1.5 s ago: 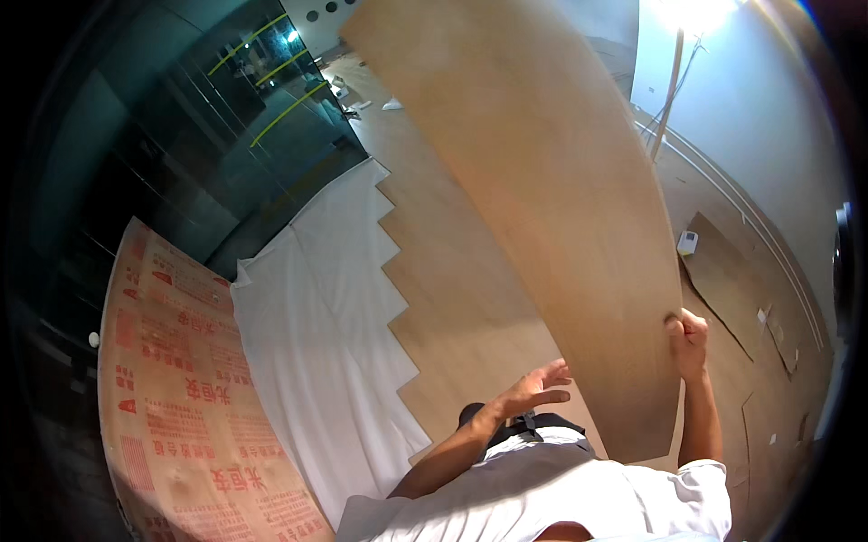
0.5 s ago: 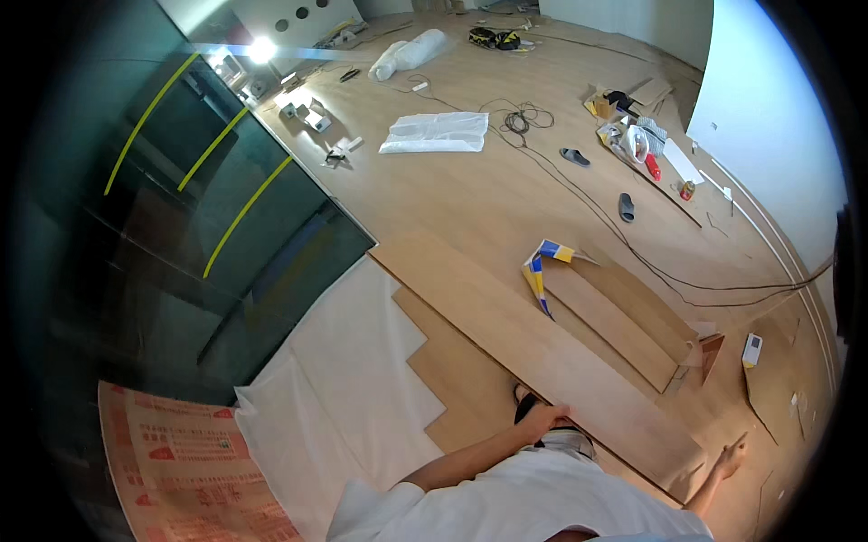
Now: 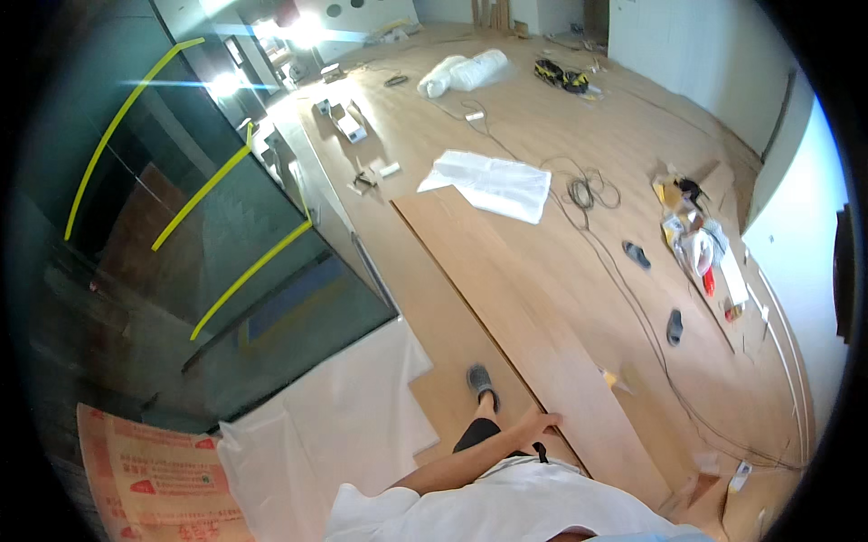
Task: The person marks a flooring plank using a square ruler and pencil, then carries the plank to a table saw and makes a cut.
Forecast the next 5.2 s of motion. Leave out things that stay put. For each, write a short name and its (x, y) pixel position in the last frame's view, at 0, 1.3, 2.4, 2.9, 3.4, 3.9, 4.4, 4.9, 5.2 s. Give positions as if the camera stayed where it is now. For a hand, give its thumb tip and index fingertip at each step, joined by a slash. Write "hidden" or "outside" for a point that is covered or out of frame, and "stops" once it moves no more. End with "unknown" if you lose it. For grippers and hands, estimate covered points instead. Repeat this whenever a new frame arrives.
light oak flooring plank: (536, 332) (395, 128) (366, 76) (365, 64) (352, 61) (343, 60) (330, 56) (318, 56) (312, 55)
left hand: (560, 419)/(563, 412) (385, 108)/(390, 112) (348, 75)/(350, 75) (350, 67)/(351, 67) (341, 59)/(342, 59) (337, 54)/(339, 54) (325, 48)/(326, 49) (307, 57)/(307, 58) (303, 56)/(303, 57)
right hand: (683, 486)/(682, 492) (525, 130)/(528, 141) (427, 59)/(430, 64) (418, 50)/(419, 54) (407, 47)/(409, 50) (398, 43)/(399, 46) (381, 39)/(382, 42) (359, 39)/(361, 41) (353, 41)/(354, 43)

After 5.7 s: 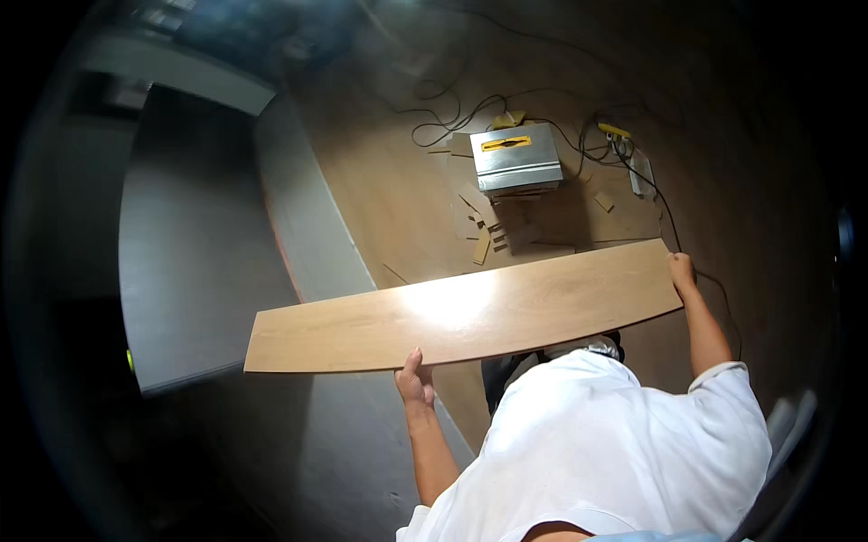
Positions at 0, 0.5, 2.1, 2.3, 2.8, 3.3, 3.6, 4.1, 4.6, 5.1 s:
light oak flooring plank: (475, 314) (425, 207) (515, 134) (525, 132) (528, 132) (518, 132) stops
left hand: (418, 351)/(417, 343) (375, 185)/(374, 189) (486, 100)/(489, 100) stops
right hand: (671, 253)/(677, 265) (614, 331)/(608, 341) (566, 238)/(568, 239) (573, 243)/(577, 243) (573, 234)/(576, 229) (562, 227)/(563, 234) (566, 229)/(568, 240) (567, 231)/(569, 242) (564, 230)/(565, 241) (561, 231)/(561, 242)

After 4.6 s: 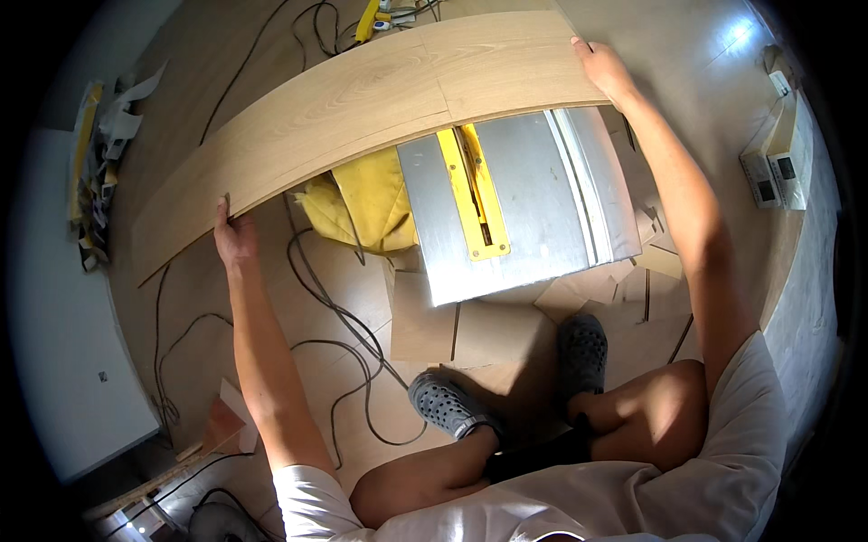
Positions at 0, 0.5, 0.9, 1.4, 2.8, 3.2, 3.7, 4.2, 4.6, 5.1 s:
light oak flooring plank: (323, 117) (325, 122) (321, 133) (328, 143) (338, 171) (341, 177) (347, 186) (350, 194) (353, 199) (359, 200)
red pencil: (589, 46) (596, 52) (597, 61) (603, 70) (618, 96) (619, 104) (625, 116) (630, 124) (632, 129) (635, 130)
left hand: (221, 199)/(224, 193) (223, 207)/(226, 198) (226, 214)/(227, 207) (226, 225)/(228, 217) (222, 250)/(224, 242) (222, 256)/(226, 248) (224, 266)/(227, 258) (226, 275)/(229, 265) (227, 281)/(228, 272) (225, 285)/(226, 275)
right hand: (574, 38)/(583, 55) (578, 43)/(587, 62) (583, 52)/(590, 70) (587, 59)/(597, 79) (602, 86)/(612, 106) (605, 94)/(614, 113) (610, 104)/(619, 127) (614, 112)/(623, 135) stops

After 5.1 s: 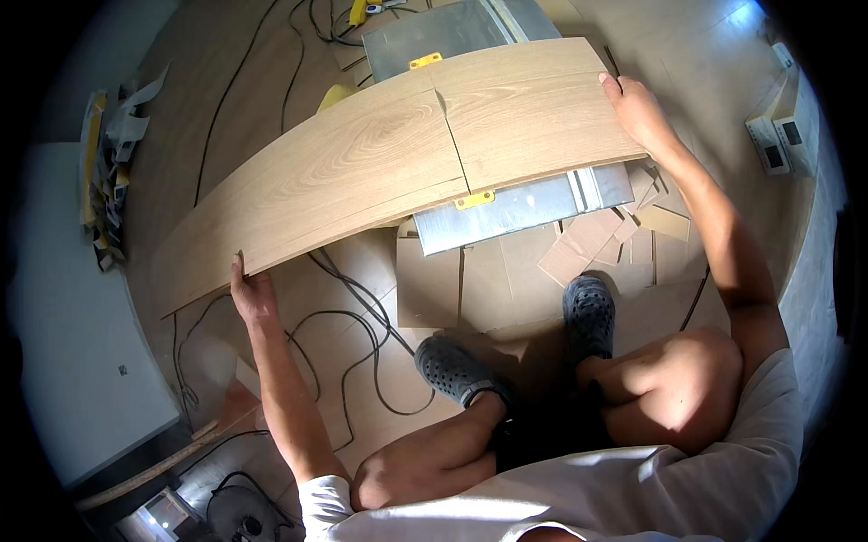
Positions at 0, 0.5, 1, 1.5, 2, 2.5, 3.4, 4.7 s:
light oak flooring plank: (347, 168) (349, 98) (392, 53) (462, 19) (489, 26) (507, 20) (523, 20) (528, 29)
red pencil: (618, 85) (641, 30) (625, 43) hidden hidden hidden hidden hidden
left hand: (231, 262)/(232, 253) (213, 200)/(214, 197) (255, 136)/(266, 133) (219, 139)/(249, 145) (286, 110)/(291, 105) (325, 98)/(332, 96) (347, 100)/(352, 98) (351, 112)/(356, 109)
right hand: (596, 73)/(610, 97) (628, 12)/(619, 29) (617, 17)/(607, 24) (684, 47)/(680, 44) (678, 57)/(667, 51) (656, 41)/(655, 39) (651, 37)/(647, 34) (658, 47)/(653, 43)

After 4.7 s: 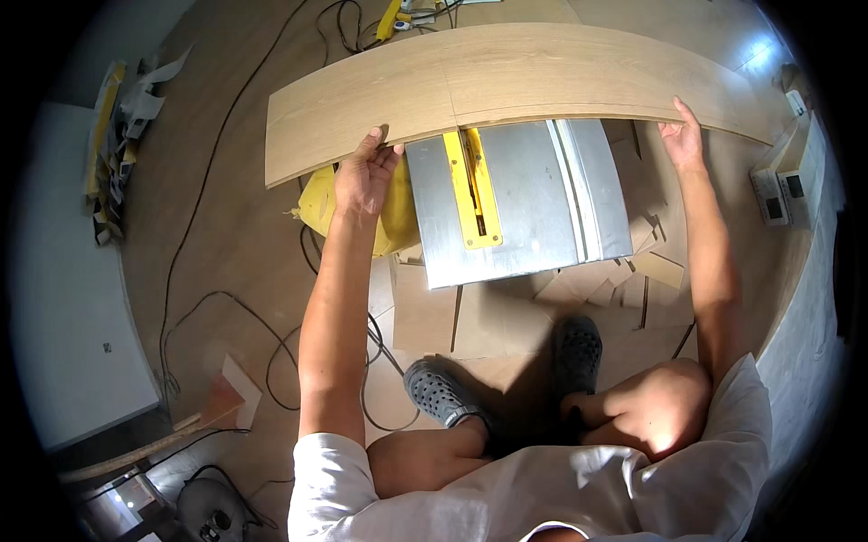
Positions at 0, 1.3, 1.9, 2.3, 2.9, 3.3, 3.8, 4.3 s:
light oak flooring plank: (556, 72) (570, 101) (573, 121) (579, 130) (578, 142) (576, 149) (570, 125) (577, 140)
left hand: (374, 131)/(379, 129) (379, 168)/(384, 163) (382, 192)/(388, 188) (385, 207)/(390, 202) (389, 224)/(395, 220) (389, 232)/(396, 229) (357, 203)/(361, 198) (248, 445)/(252, 443)
right hand: (677, 100)/(673, 95) (689, 131)/(686, 125) (694, 148)/(691, 142) (697, 158)/(694, 151) (701, 169)/(698, 163) (702, 175)/(699, 169) (723, 146)/(719, 141) (695, 91)/(683, 89)

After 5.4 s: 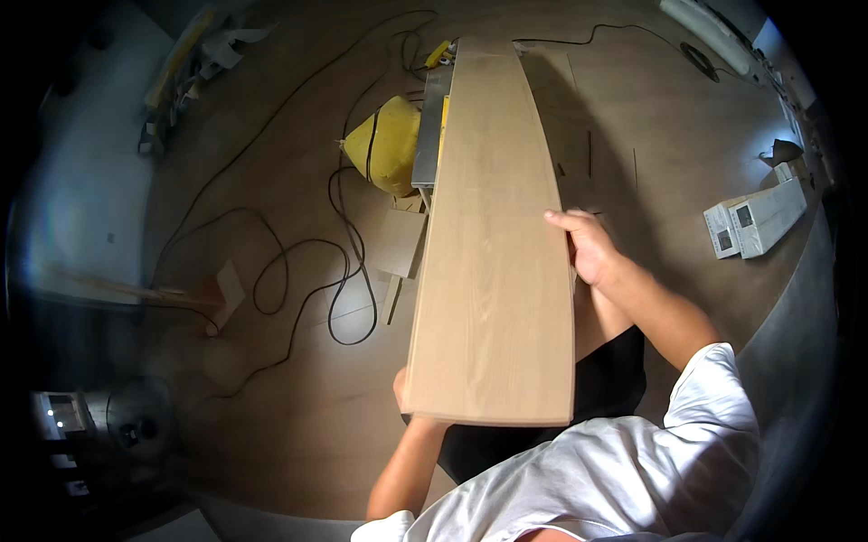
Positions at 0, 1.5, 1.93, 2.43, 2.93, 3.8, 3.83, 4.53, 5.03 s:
light oak flooring plank: (491, 169) (472, 122) (473, 110) stops
left hand: (438, 356)/(454, 343) (427, 236)/(425, 222) (424, 227)/(417, 212) (415, 230)/(406, 213) stops
right hand: (549, 211)/(546, 221) (522, 163)/(518, 151) (518, 165)/(525, 151) (512, 165)/(521, 154) stops

